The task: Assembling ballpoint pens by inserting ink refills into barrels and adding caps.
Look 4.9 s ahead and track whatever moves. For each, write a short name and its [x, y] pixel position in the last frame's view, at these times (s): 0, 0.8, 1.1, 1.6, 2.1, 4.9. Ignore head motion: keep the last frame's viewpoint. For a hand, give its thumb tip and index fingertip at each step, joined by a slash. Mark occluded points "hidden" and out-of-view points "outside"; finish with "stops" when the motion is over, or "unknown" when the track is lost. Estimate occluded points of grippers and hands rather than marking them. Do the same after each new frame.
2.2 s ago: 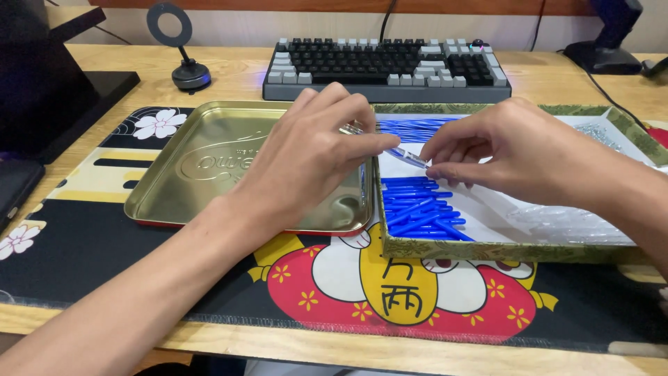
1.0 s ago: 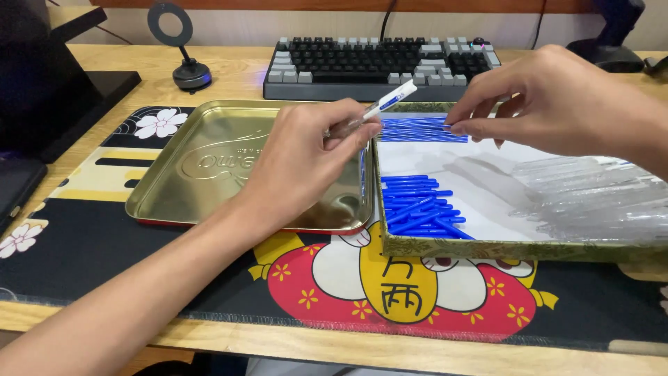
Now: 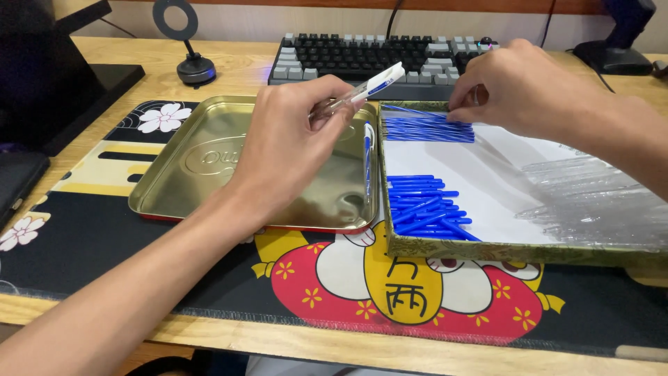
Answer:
clear pen barrel with white clip: [351, 99] [374, 106] [379, 108] [378, 110] [380, 115] hidden
left hand: [357, 102]/[361, 118] [391, 118]/[390, 154] [401, 116]/[389, 161] [400, 123]/[387, 161] [400, 124]/[383, 166] [347, 156]/[344, 135]
right hand: [453, 115]/[460, 112] [404, 135]/[399, 136] [555, 126]/[554, 123] [593, 132]/[577, 135] [587, 151]/[571, 156] [667, 130]/[638, 131]

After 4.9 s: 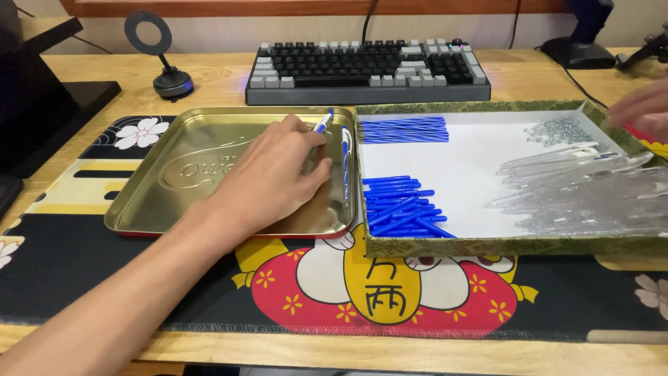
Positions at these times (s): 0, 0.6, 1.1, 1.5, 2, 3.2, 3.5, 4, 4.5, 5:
clear pen barrel with white clip: [318, 131] [311, 146] [346, 127] [354, 117] [350, 115] [363, 116] [371, 119] [353, 113] [335, 93] [334, 94]
blue pen plunger cap: [330, 113] [327, 129] [389, 98] [399, 63] [389, 63] [424, 101] [452, 102] [469, 83] [436, 132] [395, 191]
thin blue ink refill: hidden hidden hidden hidden hidden hidden hidden [413, 93] [389, 66] [388, 66]
left hand: [328, 161]/[324, 141] [315, 159]/[303, 165] [352, 139]/[352, 98] [368, 122]/[377, 109] [362, 121]/[373, 101] [357, 127]/[366, 112] [362, 131]/[376, 116] [350, 122]/[359, 114] [331, 101]/[342, 96] [331, 101]/[339, 97]
right hand: [634, 120]/[608, 122] [417, 130]/[418, 132] [399, 131]/[400, 152] [373, 154]/[379, 174] [370, 143]/[378, 167] [425, 114]/[422, 96] [464, 108]/[453, 96] [496, 90]/[483, 75] [450, 139]/[435, 135] [407, 207]/[385, 198]

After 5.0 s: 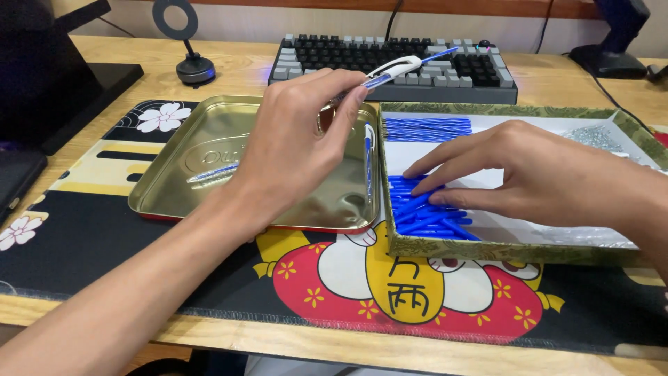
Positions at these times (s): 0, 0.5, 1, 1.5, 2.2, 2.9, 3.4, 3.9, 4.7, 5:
clear pen barrel with white clip: [367, 85] [370, 90] [383, 115] [365, 92] [373, 113] [351, 103] [365, 109] [380, 101] [396, 124] [397, 127]
thin blue ink refill: [425, 60] [431, 72] [439, 111] [479, 79] [426, 106] [417, 113] [424, 117] stops
left hand: [364, 92]/[371, 88] [368, 100]/[379, 90] [377, 124]/[399, 100] [364, 100]/[376, 84] [388, 117]/[382, 135] [361, 105]/[358, 130] [378, 110]/[347, 147] [390, 114]/[372, 152] [405, 139]/[386, 170] [405, 141]/[384, 173]
right hand: [432, 204]/[408, 195] [447, 154]/[446, 151] [454, 118]/[455, 116] [526, 84]/[528, 84] [468, 109]/[473, 105] [455, 117]/[459, 115] [455, 106]/[446, 91] [394, 114]/[395, 114] [604, 111]/[606, 111] [571, 166]/[556, 163]

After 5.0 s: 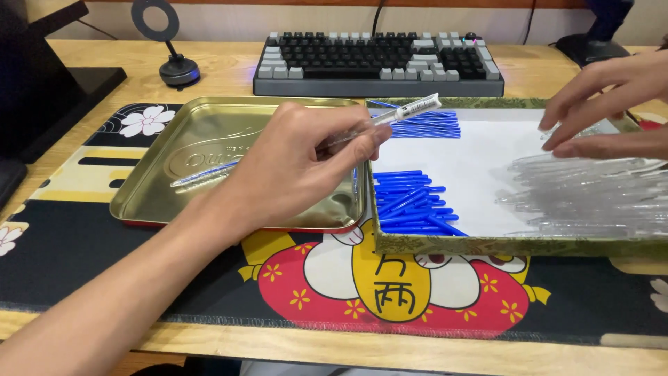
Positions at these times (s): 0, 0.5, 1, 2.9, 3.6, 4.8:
clear pen barrel with white clip: [223, 168] [223, 168] [223, 168] [223, 168] [244, 161] [349, 128]
blue pen plunger cap: hidden hidden hidden hidden [288, 159] [405, 89]
left hand: [386, 136]/[367, 169] [384, 139]/[367, 168] [386, 137]/[367, 170] [328, 136]/[321, 115] [256, 166]/[248, 170] [377, 127]/[356, 125]
right hand: [558, 155]/[544, 153] [502, 203]/[498, 205] [528, 161]/[515, 163] unknown

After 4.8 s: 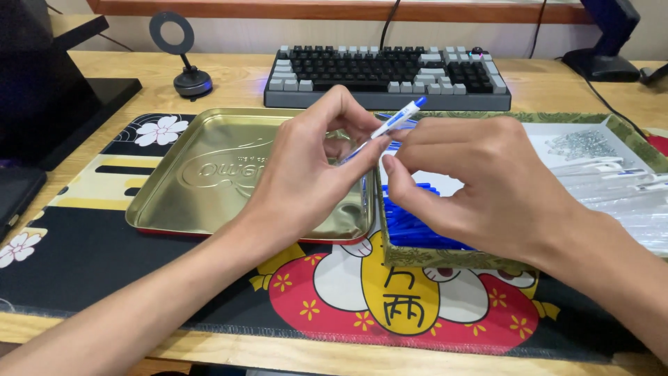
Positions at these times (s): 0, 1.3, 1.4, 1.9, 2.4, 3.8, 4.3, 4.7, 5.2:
clear pen barrel with white clip: [368, 141] [360, 135] [360, 135] [361, 135] [363, 127] [343, 134] [346, 137] [347, 135] [364, 137]
blue pen plunger cap: [419, 103] [404, 91] [403, 90] [407, 90] [420, 98] [417, 195] hidden hidden hidden
left hand: [391, 139]/[371, 137] [373, 128]/[369, 129] [373, 128]/[366, 129] [371, 132]/[366, 131] [380, 133]/[376, 122] [357, 131]/[367, 127] [362, 135]/[371, 134] stops
right hand: [387, 160]/[410, 190] [371, 174]/[401, 210] [370, 175]/[397, 211] [373, 182]/[399, 219] [424, 110]/[421, 86] [424, 208]/[407, 202] [412, 206]/[392, 206] [411, 191]/[387, 198] [415, 154]/[406, 134]

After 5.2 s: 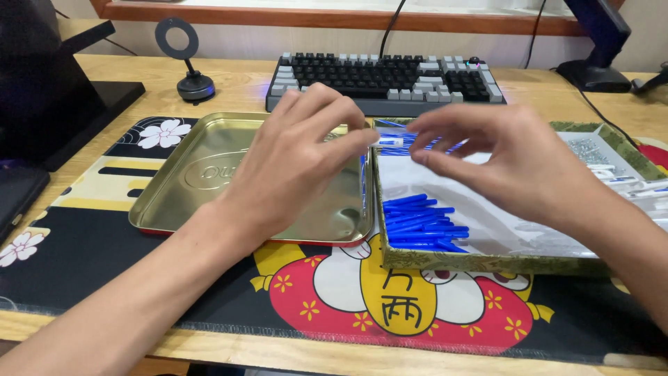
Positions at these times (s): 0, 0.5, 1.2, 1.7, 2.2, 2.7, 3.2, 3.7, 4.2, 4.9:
clear pen barrel with white clip: [365, 141] [367, 155] [327, 125] [347, 153] [339, 152] [335, 152] [335, 150] [360, 156] [363, 162] [372, 191]
thin blue ink refill: hidden [408, 169] [423, 145] [416, 148] [418, 154] hidden hidden hidden hidden hidden
left hand: [363, 145]/[370, 137] [366, 150]/[379, 151] [338, 129]/[336, 125] [358, 161]/[363, 148] [332, 155]/[340, 154] [330, 159]/[344, 146] [332, 155]/[338, 155] [362, 155]/[362, 163] [377, 166]/[382, 161] [375, 187]/[391, 160]
right hand: [413, 159]/[405, 140] [411, 183]/[412, 176] [469, 153]/[468, 153] [455, 153]/[457, 157] [453, 161]/[468, 162] [432, 154]/[426, 131] [430, 153]/[426, 129] [392, 158]/[377, 140] [573, 124]/[555, 123] [384, 204]/[375, 188]

